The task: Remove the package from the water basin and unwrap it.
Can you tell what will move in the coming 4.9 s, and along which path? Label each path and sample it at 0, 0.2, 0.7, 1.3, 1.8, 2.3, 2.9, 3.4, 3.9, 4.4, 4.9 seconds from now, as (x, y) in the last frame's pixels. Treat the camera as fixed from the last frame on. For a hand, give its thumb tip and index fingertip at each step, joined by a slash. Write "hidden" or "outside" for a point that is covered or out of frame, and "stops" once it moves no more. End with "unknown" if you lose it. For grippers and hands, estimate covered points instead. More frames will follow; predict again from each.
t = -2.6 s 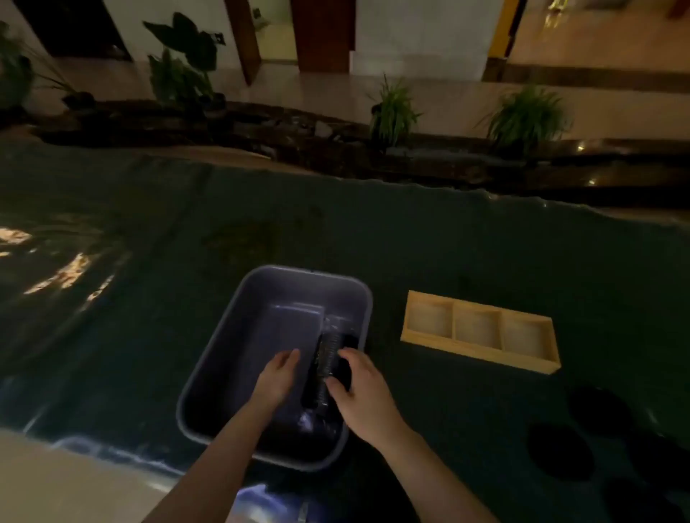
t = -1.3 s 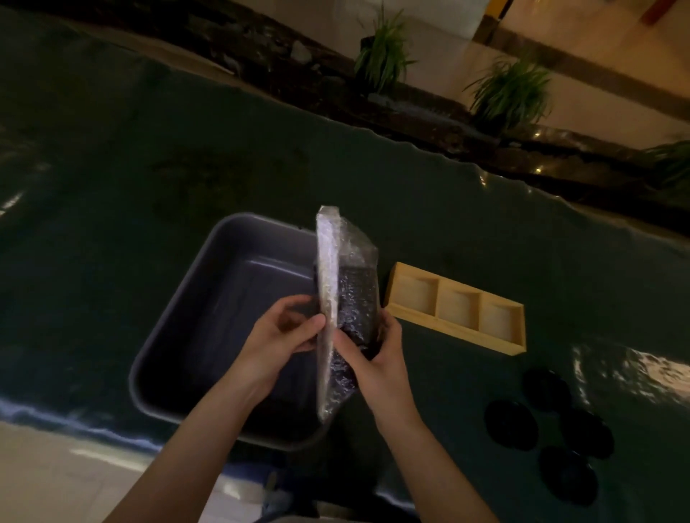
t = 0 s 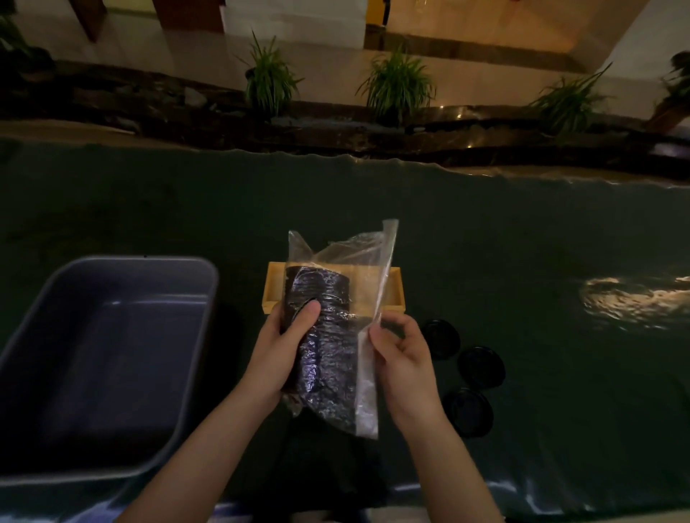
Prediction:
clear plastic bag: (341, 329) (338, 330) (336, 322) (336, 307) (334, 304) (334, 349) (336, 376) (334, 395) (333, 366) (329, 374) (345, 376)
stack of black cup lids: (319, 336) (317, 337) (301, 327) (296, 312) (292, 310) (302, 348) (332, 376) stops
left hand: (323, 308)/(311, 294) (322, 310)/(307, 291) (301, 303)/(285, 280) (293, 285)/(280, 265) (284, 279)/(273, 264) (295, 316)/(307, 325) (327, 357)/(332, 343) (325, 374)/(334, 369) (266, 357)/(273, 357) (262, 358)/(261, 370) (300, 375)/(310, 357)
right hand: (368, 329)/(370, 321) (361, 328)/(363, 328) (385, 319)/(385, 317) (390, 315)/(391, 317) (377, 315)/(400, 305) (371, 309)/(358, 319) (329, 358)/(324, 353) (334, 375)/(328, 371) (398, 367)/(400, 361) (390, 407)/(397, 390) (399, 395)/(406, 401)

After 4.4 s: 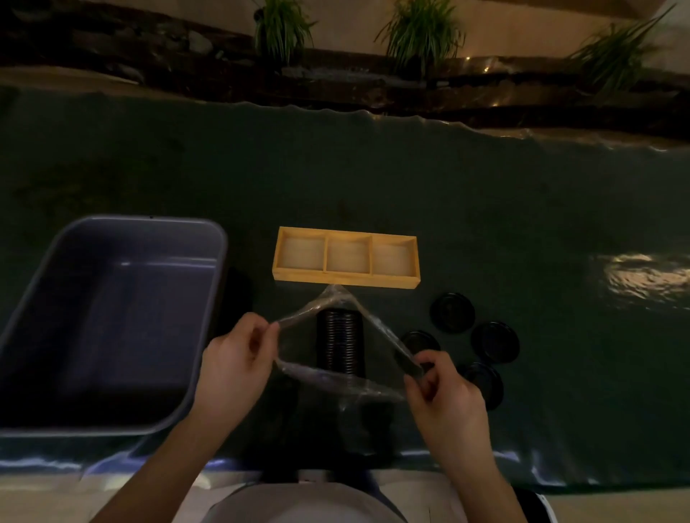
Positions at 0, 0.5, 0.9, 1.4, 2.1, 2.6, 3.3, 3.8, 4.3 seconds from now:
clear plastic bag: (343, 347) (359, 350) (376, 352) (377, 349) (362, 347) (352, 351) (365, 350) (359, 382) (301, 357)
stack of black cup lids: (341, 345) (341, 345) (341, 345) (341, 345) (336, 353) (334, 356) (342, 353) (325, 349) (328, 352)
left hand: (274, 330)/(273, 341) (313, 348)/(324, 330) (334, 354)/(348, 313) (329, 362)/(352, 304) (326, 388)/(347, 322) (312, 391)/(328, 322) (328, 368)/(318, 311) (314, 339)/(326, 349) (301, 334)/(309, 341)
right hand: (404, 383)/(413, 366) (414, 372)/(422, 378) (435, 379)/(441, 386) (436, 376)/(440, 364) (340, 376)/(328, 313) (332, 388)/(324, 321) (326, 384)/(326, 324) (320, 405)/(324, 314) (325, 429)/(335, 314)

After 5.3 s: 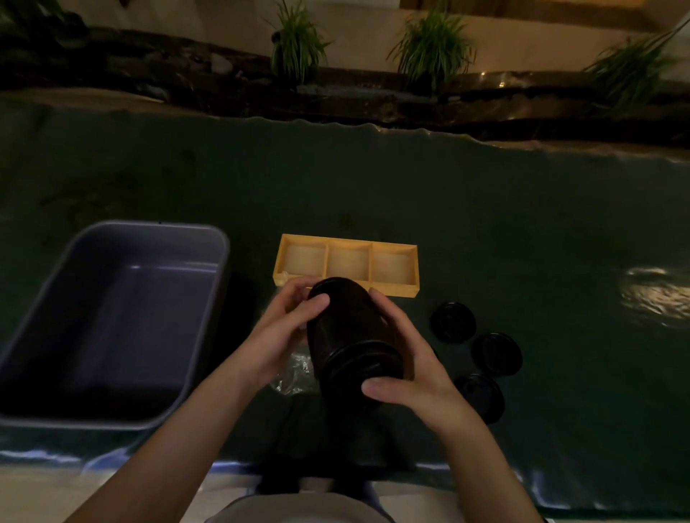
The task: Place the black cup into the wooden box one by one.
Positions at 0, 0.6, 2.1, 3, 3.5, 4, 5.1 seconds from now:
stack of black cup lids: (351, 340) (324, 305) (283, 300) (262, 271) (238, 261) (240, 254) (336, 260)
short stack of black cup lids: hidden hidden (330, 301) (334, 272) (304, 255) (305, 259) (303, 251)
left hand: (326, 294)/(327, 281) (329, 320)/(295, 264) (296, 339)/(257, 269) (293, 305)/(255, 247) (269, 291)/(227, 243) (270, 278)/(230, 233) (349, 288)/(323, 236)
right hand: (350, 385)/(367, 295) (364, 321)/(379, 288) (303, 321)/(346, 277) (332, 266)/(341, 250) (308, 247)/(319, 244) (309, 260)/(328, 248) (347, 271)/(376, 248)

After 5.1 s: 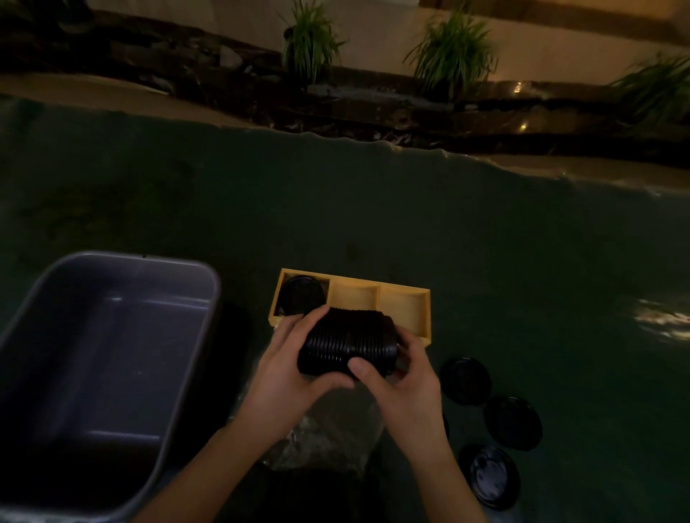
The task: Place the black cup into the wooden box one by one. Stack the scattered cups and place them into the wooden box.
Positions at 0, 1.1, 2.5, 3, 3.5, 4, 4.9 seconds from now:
stack of black cup lids: (340, 342) (316, 323) (369, 339) (383, 346) (402, 307) stops
short stack of black cup lids: (377, 343) (369, 305) (352, 302) stops
left hand: (353, 380)/(326, 306) (337, 357)/(315, 293) (371, 390)/(360, 312) (379, 343)/(369, 315) (359, 349)/(354, 325) (361, 349)/(363, 336) (435, 443)/(431, 394)
right hand: (352, 363)/(387, 321) (377, 315)/(387, 295) (367, 342)/(384, 319) (389, 344)/(397, 329) (409, 302)/(424, 305) (422, 299)/(438, 302) (507, 495)/(501, 498)

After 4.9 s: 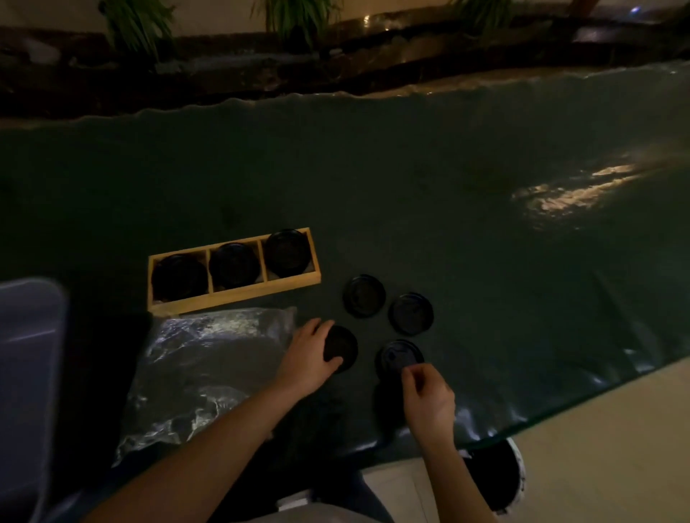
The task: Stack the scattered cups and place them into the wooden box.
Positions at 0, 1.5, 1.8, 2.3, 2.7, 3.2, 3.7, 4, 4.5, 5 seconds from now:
black cup lid: (336, 348) (351, 343) (331, 336) (325, 323) (326, 318) (348, 319) (342, 306) (304, 264) (290, 247) (281, 244)
black cup lid: (364, 295) (364, 295) (364, 295) (362, 293) (365, 287) (349, 317) (342, 305) (303, 263) (289, 246) (281, 243)
black cup lid: (411, 313) (413, 313) (408, 311) (365, 290) (365, 285) (350, 314) (342, 303) (303, 262) (289, 245) (280, 242)
black cup lid: (400, 361) (365, 337) (342, 328) (334, 314) (333, 310) (356, 315) (346, 305) (304, 263) (288, 246) (281, 243)
left hand: (342, 356)/(331, 318) (352, 338)/(350, 313) (333, 333)/(327, 304) (328, 316)/(317, 292) (323, 302)/(318, 287) (351, 309)/(344, 291) (323, 315)/(306, 283) (265, 349)/(257, 321) (195, 404)/(188, 385) (148, 384)/(146, 369)
right hand: (409, 371)/(405, 376) (400, 335)/(426, 313) (393, 329)/(417, 288) (350, 312)/(367, 268) (353, 303)/(377, 267) (339, 344)/(354, 285) (351, 303)/(352, 304) (314, 260)/(323, 262) (296, 243)/(314, 243) (302, 321)/(303, 335)

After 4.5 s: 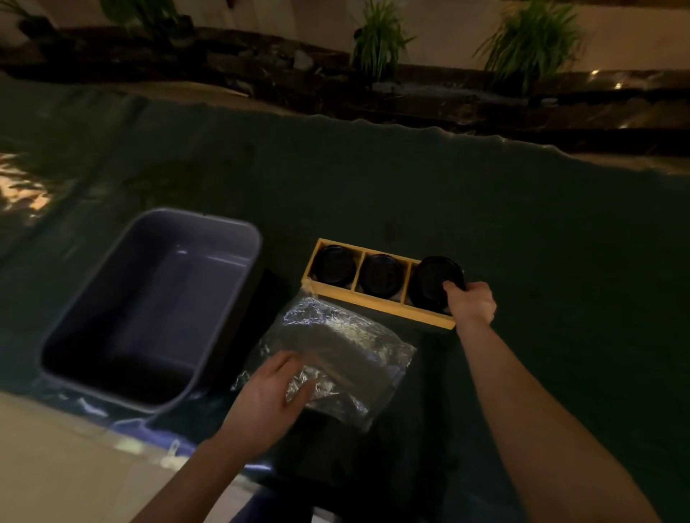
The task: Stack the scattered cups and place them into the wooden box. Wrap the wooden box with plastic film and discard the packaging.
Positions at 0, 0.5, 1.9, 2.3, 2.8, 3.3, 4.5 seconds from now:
clear plastic bag: (329, 359) (329, 359) (357, 277) (365, 291) (355, 264) (317, 218) (362, 230)
left hand: (311, 382)/(311, 362) (286, 343)/(288, 331) (264, 198)/(272, 208) (246, 180)/(263, 199) (204, 148)/(228, 168) (173, 121)/(201, 155) (236, 214)/(269, 217)
right hand: (446, 281)/(462, 288) (425, 360)/(418, 374) (454, 400)/(435, 392) (554, 169)/(477, 214) (622, 90)/(545, 148) (479, 341)/(454, 339) (477, 229)/(459, 256)

